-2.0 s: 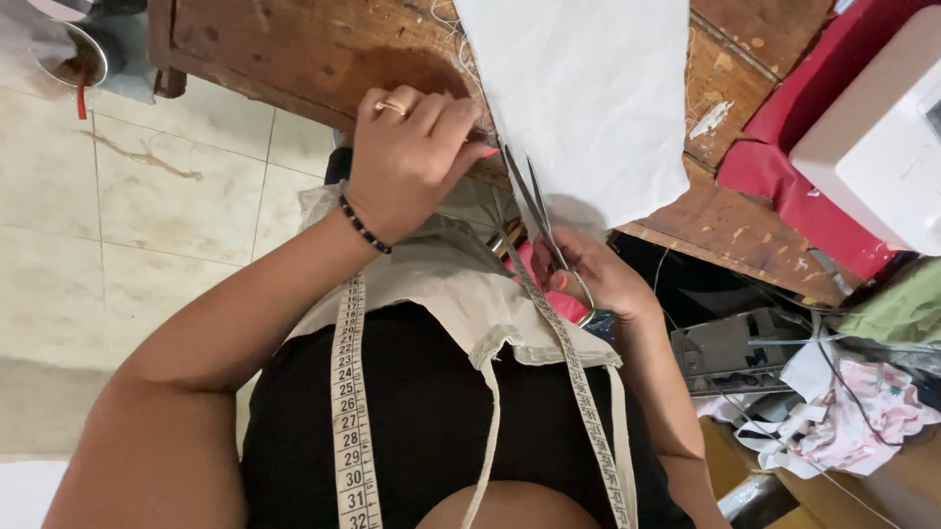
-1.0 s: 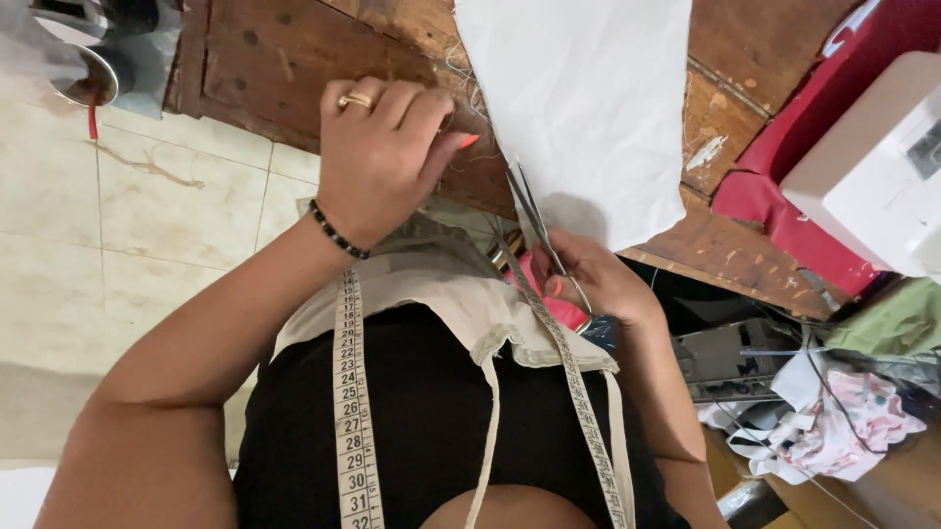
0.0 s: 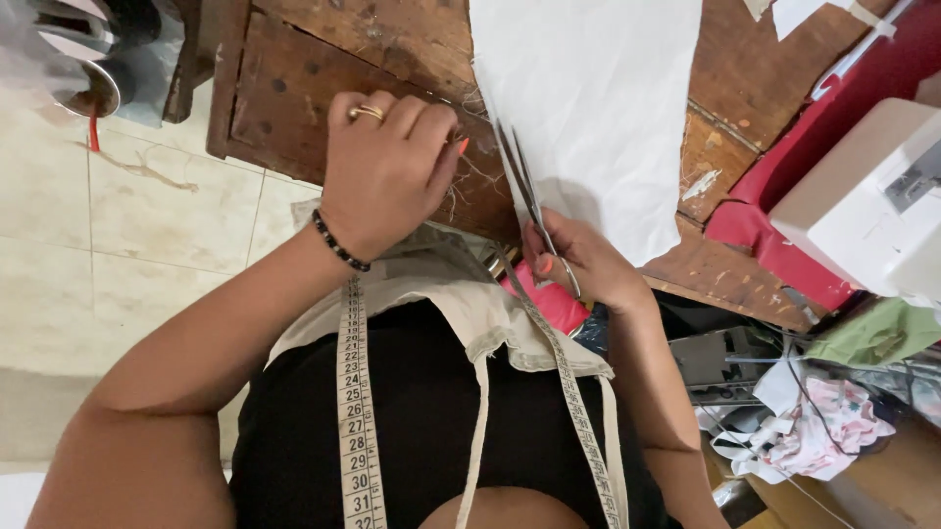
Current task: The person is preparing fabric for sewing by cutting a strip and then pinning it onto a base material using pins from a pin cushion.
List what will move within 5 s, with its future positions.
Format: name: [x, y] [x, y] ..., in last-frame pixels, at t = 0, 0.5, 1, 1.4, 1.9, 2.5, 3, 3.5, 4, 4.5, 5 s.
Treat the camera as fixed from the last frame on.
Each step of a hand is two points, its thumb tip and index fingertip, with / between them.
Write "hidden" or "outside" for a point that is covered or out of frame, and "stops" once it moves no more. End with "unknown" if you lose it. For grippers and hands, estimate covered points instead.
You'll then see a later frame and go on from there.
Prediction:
metal scissors: [535, 215] [516, 178] [571, 209] [703, 192] [740, 143] [740, 143] [742, 152] [761, 254] [632, 302] [641, 303] [625, 292]
white fabric strip with burlap backing: [588, 85] [588, 85] [588, 85] outside outside outside outside outside [453, 46] [456, 54] [447, 57]
left hand: [457, 131]/[442, 131] [438, 85]/[460, 107] [434, 101]/[424, 100] [534, 118]/[577, 71] [564, 165]/[598, 74] [578, 265]/[605, 233] [580, 259]/[662, 257] [623, 285]/[662, 277] [575, 332]/[613, 319] [567, 339]/[595, 323] [560, 325]/[582, 312]
right hand: [541, 260]/[543, 258] [511, 223]/[531, 230] [547, 265]/[560, 255] [678, 247]/[709, 217] [642, 240]/[680, 227] [688, 248]/[706, 237] [723, 195]/[756, 186] [718, 294]/[727, 280] [612, 338]/[614, 324] [612, 323]/[601, 314] [596, 314]/[595, 315]

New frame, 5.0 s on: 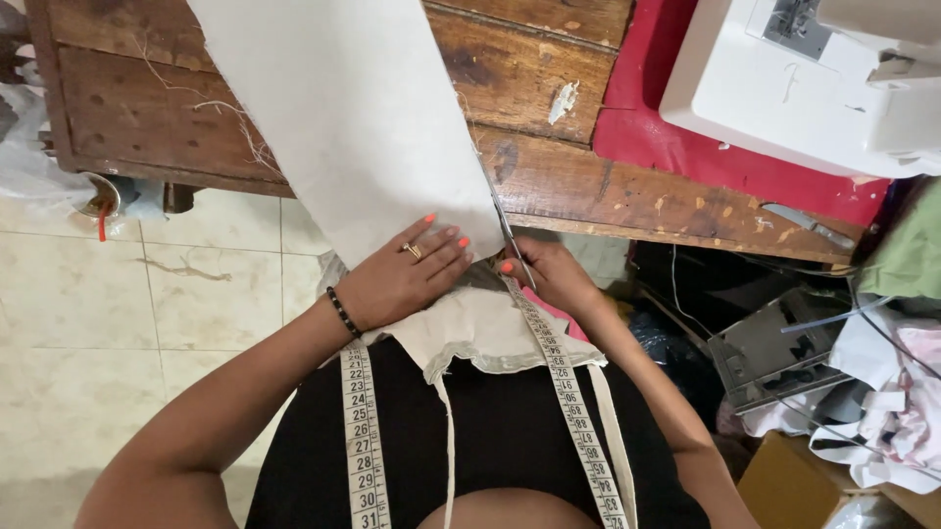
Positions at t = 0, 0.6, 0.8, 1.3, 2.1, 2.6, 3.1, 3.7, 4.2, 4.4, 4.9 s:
metal scissors: [504, 223] [487, 212] [485, 207] [466, 198] [461, 187] [570, 100] [569, 89] stops
white fabric strip with burlap backing: [335, 81] [322, 74] [316, 72] [315, 57] [310, 60] [304, 35] [288, 24] outside outside outside [350, 6]
clump of frayed burlap threads: hidden hidden hidden hidden hidden hidden [393, 120] [582, 123] [364, 68] outside hidden
left hand: [453, 278]/[471, 258] [441, 300]/[463, 275] [441, 299]/[463, 276] [429, 316]/[457, 296] [428, 314]/[454, 295] [358, 293]/[393, 256] [168, 179]/[146, 115] outside [85, 138]/[43, 37] [130, 176]/[99, 96] [493, 307]/[549, 277]
right hand: [498, 261]/[509, 268] [478, 246]/[487, 257] [481, 242]/[492, 263] [460, 219]/[456, 230] [458, 215]/[460, 231] [590, 171]/[613, 124] [398, 160]/[407, 98] [609, 112]/[593, 108] [368, 82]/[375, 62] outside [581, 297]/[484, 238]

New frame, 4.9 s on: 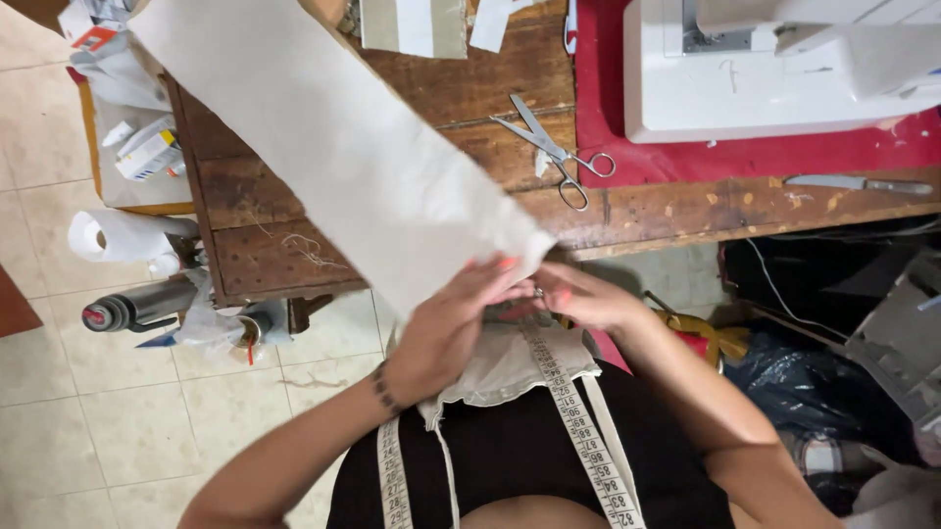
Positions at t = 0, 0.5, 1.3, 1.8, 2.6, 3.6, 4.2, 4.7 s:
white fabric strip with burlap backing: [338, 147] [378, 143] [390, 147] [332, 210] [356, 201] [370, 198] [366, 198] [337, 192]
left hand: [478, 310]/[512, 276] [494, 220]/[496, 180] [185, 36]/[155, 41] [122, 213]/[107, 245] [130, 197]/[130, 193] [149, 161]/[118, 199] [153, 188]/[147, 194] [141, 135]/[82, 89]
right hand: [560, 291]/[489, 272] [574, 252]/[569, 239] [572, 235]/[576, 251] [515, 169]/[533, 177] [563, 148]/[582, 154] [578, 155]/[595, 195] [564, 169]/[585, 197] [505, 205]/[526, 206]

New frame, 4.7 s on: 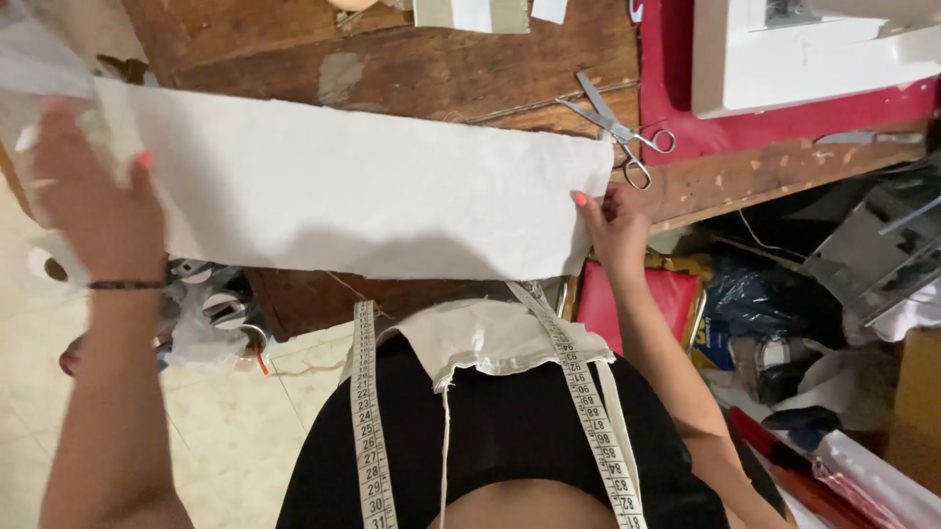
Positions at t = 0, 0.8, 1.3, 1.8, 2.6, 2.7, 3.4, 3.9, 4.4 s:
white fabric strip with burlap backing: [368, 191] [405, 195] [405, 195] [405, 195] [405, 195] [405, 195] [405, 195] [424, 188] [444, 189]
khaki fabric square with white stripe: [470, 12] outside outside [586, 5] stops
red-headed sewing pin: hidden hidden hidden hidden hidden outside [590, 31] [589, 170] [651, 135]
left hand: [143, 160]/[59, 113] [541, 206]/[539, 140] [538, 201]/[533, 137] [534, 202]/[527, 148] [542, 193]/[541, 131] [542, 193]/[541, 131] [535, 137]/[536, 98] [561, 106]/[566, 108] [563, 139]/[571, 134]
right hand: [579, 198]/[593, 195] [475, 47]/outside [595, 40]/[572, 21] [346, 0]/outside outside outside outside [592, 176]/[592, 174] [664, 141]/[659, 144]

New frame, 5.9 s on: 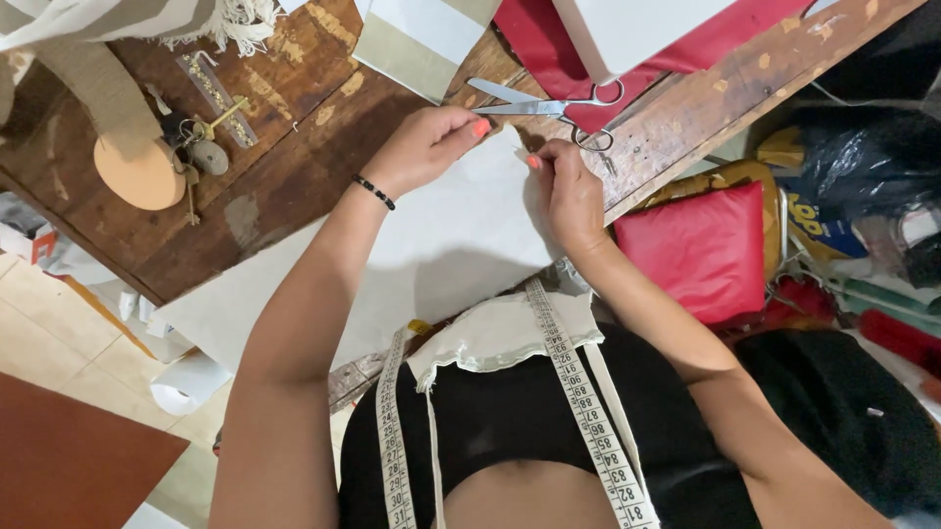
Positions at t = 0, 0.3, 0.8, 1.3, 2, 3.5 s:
white fabric strip with burlap backing: [375, 257] [371, 255] [353, 270] [333, 284] [333, 290] [342, 282]
red-headed sewing pin: [526, 156] [535, 143] [506, 117] [479, 168] [477, 175] hidden
left hand: [475, 128]/[481, 134] [484, 157]/[485, 140] [477, 149]/[477, 144] [471, 154]/[477, 137] [465, 162]/[482, 146] [306, 307]/[277, 247]
right hand: [537, 159]/[547, 157] [547, 141]/[553, 141] [519, 115]/[528, 116] [491, 161]/[508, 161] [494, 158]/[501, 166] [498, 128]/[517, 125]

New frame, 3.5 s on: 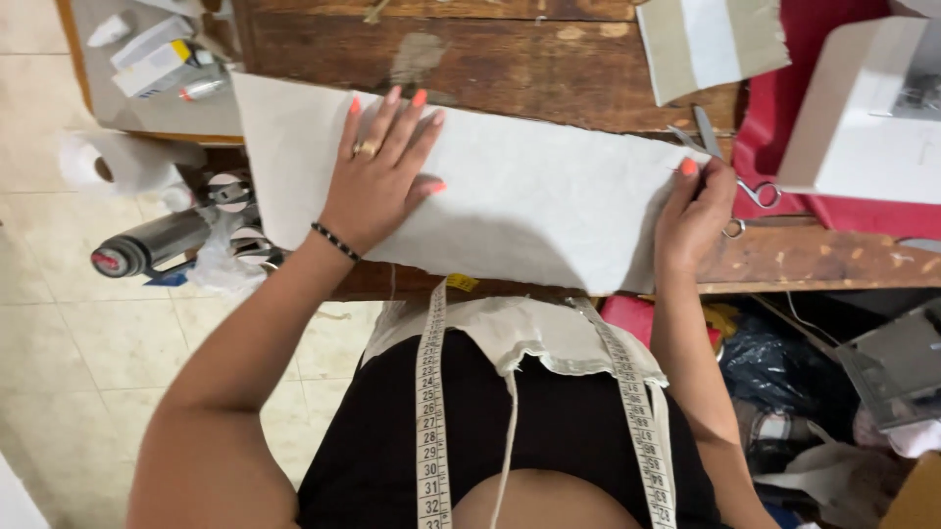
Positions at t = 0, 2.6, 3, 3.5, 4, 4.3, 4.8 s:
left hand: [445, 191]/[442, 115] [480, 129]/[484, 118] [479, 128]/[486, 120] [489, 130]/[496, 122] [493, 145]/[497, 142] [437, 135]/[440, 116] [286, 93]/[288, 86]
right hand: [693, 164]/[698, 173] outside [527, 149]/[529, 152] [520, 151]/[521, 148] [519, 156]/[518, 155] [511, 159]/[532, 138] [514, 156]/[529, 144]

